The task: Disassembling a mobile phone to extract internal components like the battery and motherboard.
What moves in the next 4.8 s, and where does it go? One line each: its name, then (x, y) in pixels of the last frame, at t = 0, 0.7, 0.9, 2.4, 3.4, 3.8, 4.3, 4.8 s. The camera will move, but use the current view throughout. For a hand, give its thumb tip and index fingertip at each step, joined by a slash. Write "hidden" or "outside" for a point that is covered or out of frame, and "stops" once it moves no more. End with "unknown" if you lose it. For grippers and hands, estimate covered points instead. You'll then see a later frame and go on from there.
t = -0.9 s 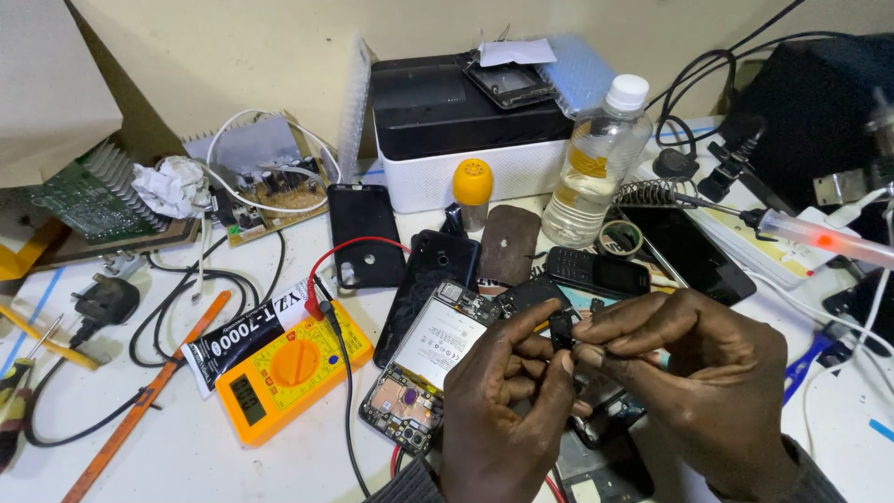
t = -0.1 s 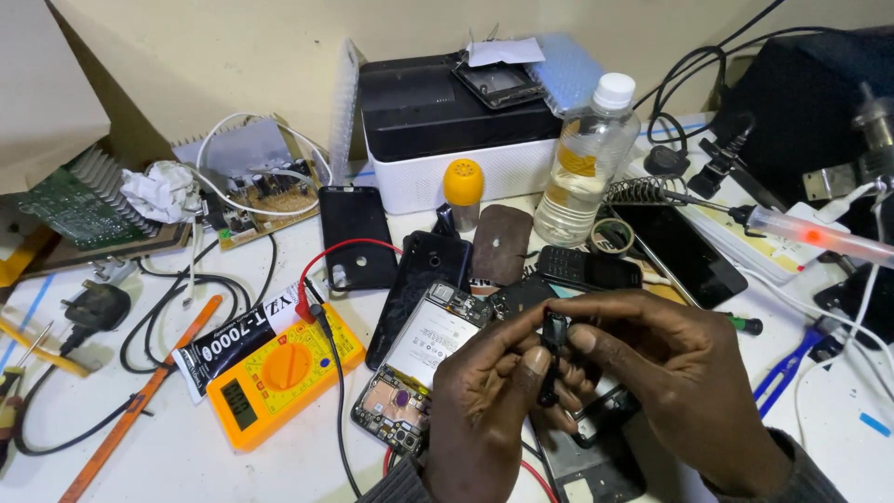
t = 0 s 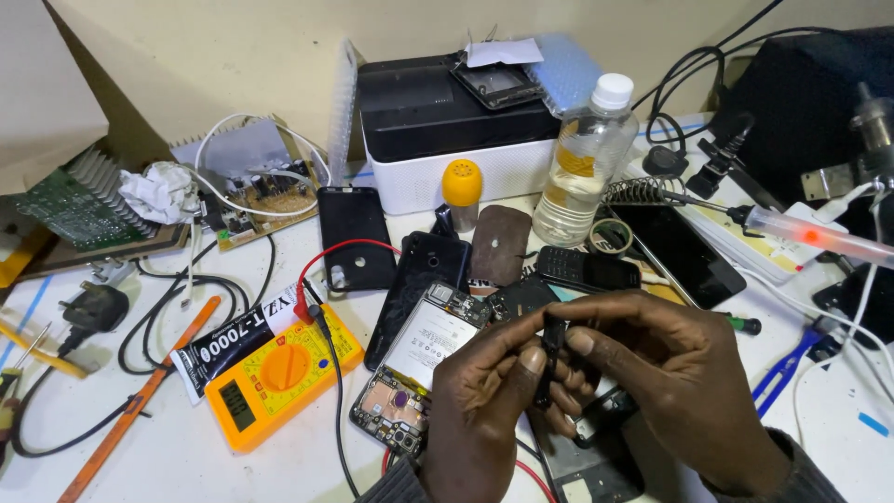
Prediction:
small black phone speaker module: (552, 347) (557, 333) (555, 328) (544, 337) (550, 334) (540, 320) (546, 326) (545, 330)
left hand: (541, 353)/(555, 311) (538, 344)/(561, 327) (545, 347)/(553, 312) (550, 357)/(525, 307) (542, 349)/(547, 324) (540, 344)/(537, 307) (545, 352)/(542, 317) (547, 354)/(543, 316)
right hand: (574, 338)/(559, 312) (579, 331)/(572, 316) (578, 327)/(567, 304) (591, 342)/(568, 302) (579, 344)/(559, 305) (599, 310)/(601, 268) (576, 338)/(580, 329) (600, 373)/(573, 351)

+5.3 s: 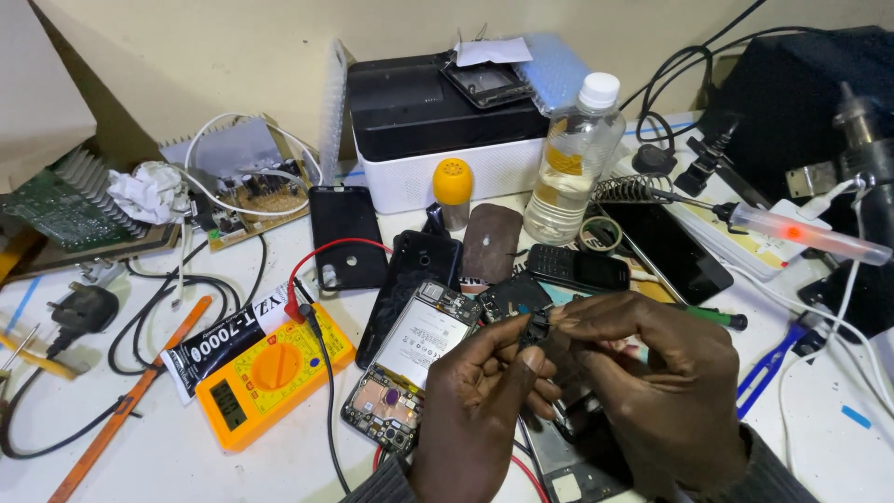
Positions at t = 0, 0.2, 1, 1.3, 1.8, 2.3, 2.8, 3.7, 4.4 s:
small black phone speaker module: (536, 328) (537, 330) (519, 329) (516, 325) (521, 337) (521, 326) (527, 330) (515, 311) (493, 307)
left hand: (538, 353)/(535, 317) (537, 356)/(539, 321) (515, 339)/(526, 323) (512, 335)/(520, 313) (505, 332)/(529, 354) (505, 322)/(538, 340) (513, 330)/(537, 341) (501, 330)/(521, 318) (488, 325)/(498, 302)
right hand: (568, 341)/(569, 341) (583, 360)/(564, 355) (578, 320)/(580, 312) (581, 334)/(570, 324) (574, 323)/(566, 320) (634, 273)/(631, 264) (633, 254)/(675, 220) (546, 296)/(576, 236) (622, 277)/(629, 280)

